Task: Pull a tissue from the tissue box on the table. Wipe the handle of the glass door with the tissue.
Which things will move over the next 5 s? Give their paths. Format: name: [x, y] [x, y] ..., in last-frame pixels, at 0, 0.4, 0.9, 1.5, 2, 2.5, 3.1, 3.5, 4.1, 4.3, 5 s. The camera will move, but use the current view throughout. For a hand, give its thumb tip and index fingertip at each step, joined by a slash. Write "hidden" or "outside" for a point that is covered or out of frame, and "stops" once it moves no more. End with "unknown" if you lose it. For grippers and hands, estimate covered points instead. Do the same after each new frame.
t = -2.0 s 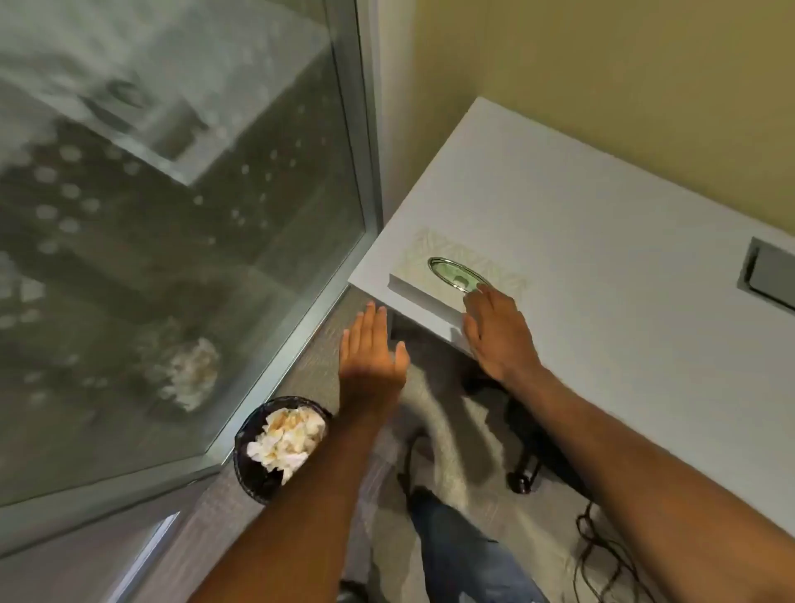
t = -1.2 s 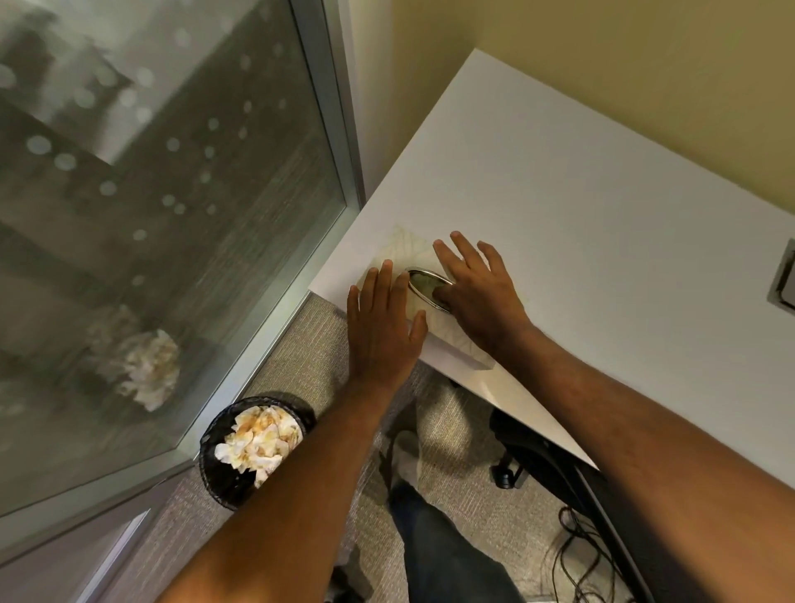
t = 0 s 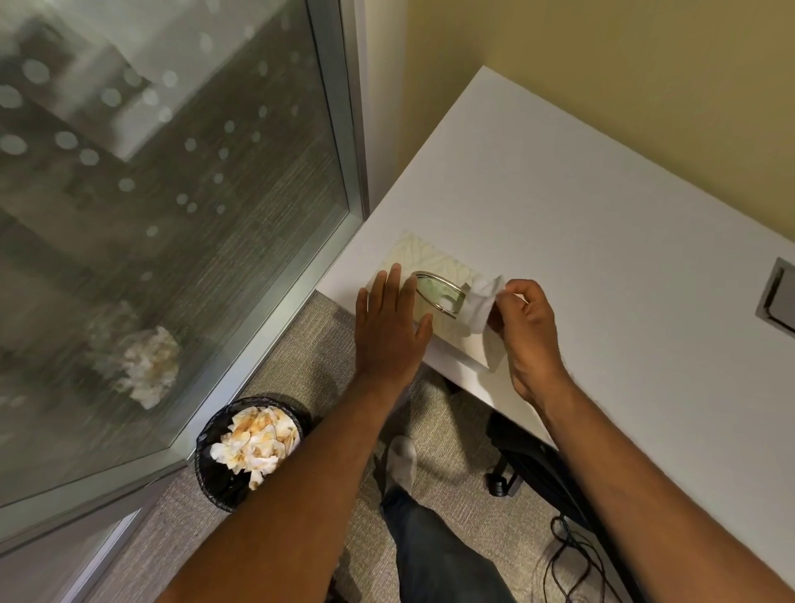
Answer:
white tissue: [481, 302] [440, 349] [94, 602] outside hidden outside outside outside hidden outside hidden
left hand: [425, 314]/[408, 280] [413, 333]/[418, 335] outside outside unknown
right hand: [498, 295]/[498, 296] [449, 336]/[444, 325] [113, 588]/[90, 591] outside unknown

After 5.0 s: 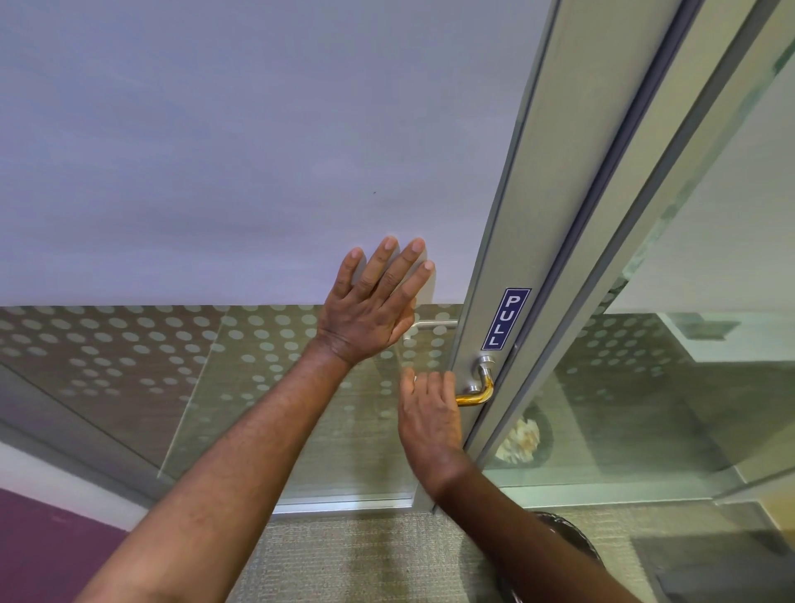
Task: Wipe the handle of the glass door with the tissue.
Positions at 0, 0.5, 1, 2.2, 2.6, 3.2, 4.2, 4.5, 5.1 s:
white tissue: hidden hidden [407, 372] [400, 371] [420, 400] [407, 375] [426, 398] [449, 399] [421, 399]
right hand: [415, 407]/[420, 376] [405, 373]/[409, 377] [411, 385]/[423, 390] [400, 372]/[410, 378] [431, 404]/[440, 398] [404, 380]/[419, 387] [438, 404]/[437, 392] [459, 400]/[461, 392] [430, 409]/[441, 391]

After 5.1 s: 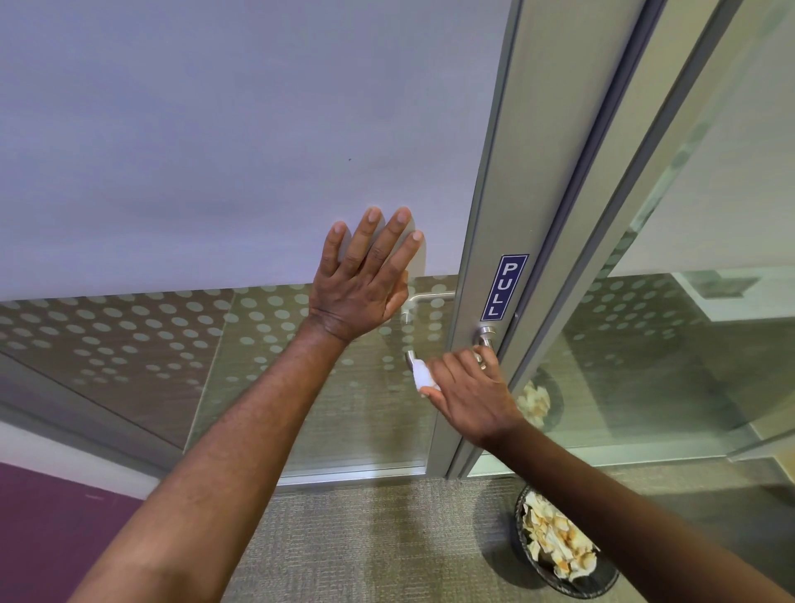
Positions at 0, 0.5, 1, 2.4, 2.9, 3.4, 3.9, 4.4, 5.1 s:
white tissue: [422, 374] [452, 373] [426, 374] [482, 358] [491, 352] [483, 352] [491, 349] [484, 353] [479, 351]
right hand: [432, 383]/[443, 365] [463, 372]/[472, 365] [440, 378]/[444, 366] [488, 345]/[473, 348] [488, 338]/[478, 350] [473, 350]/[469, 355] [489, 343]/[480, 350] [479, 349]/[468, 352] [484, 343]/[470, 351]

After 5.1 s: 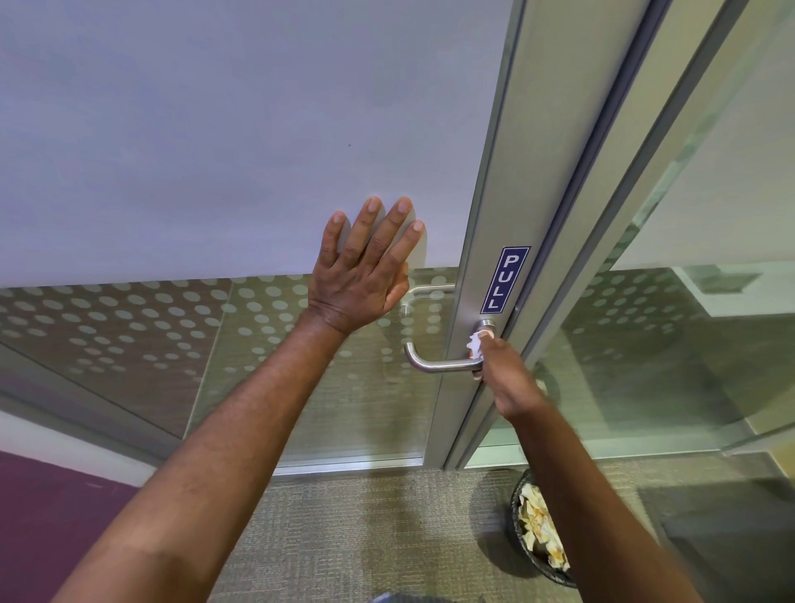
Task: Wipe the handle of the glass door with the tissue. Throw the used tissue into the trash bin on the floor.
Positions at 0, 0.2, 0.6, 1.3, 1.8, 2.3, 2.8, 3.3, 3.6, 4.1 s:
white tissue: [478, 344] [478, 342] [475, 343] [410, 361] [419, 348] [427, 338] [520, 418] [609, 494] [652, 496] [661, 495]
left hand: [394, 256]/[407, 212] [394, 257]/[407, 213] [394, 256]/[407, 212] [396, 257]/[407, 213] [395, 257]/[407, 213] [393, 255]/[407, 211] [419, 284]/[411, 233] [573, 414]/[555, 376] [616, 472]/[593, 443] [624, 499]/[606, 470]
right hand: [483, 336]/[469, 344] [481, 336]/[473, 346] [475, 362]/[487, 334] [415, 359]/[424, 366] [405, 362]/[412, 346] [406, 387]/[400, 352] [457, 460]/[436, 456] [608, 485]/[622, 487] [665, 500]/[660, 488] [677, 515]/[672, 502]

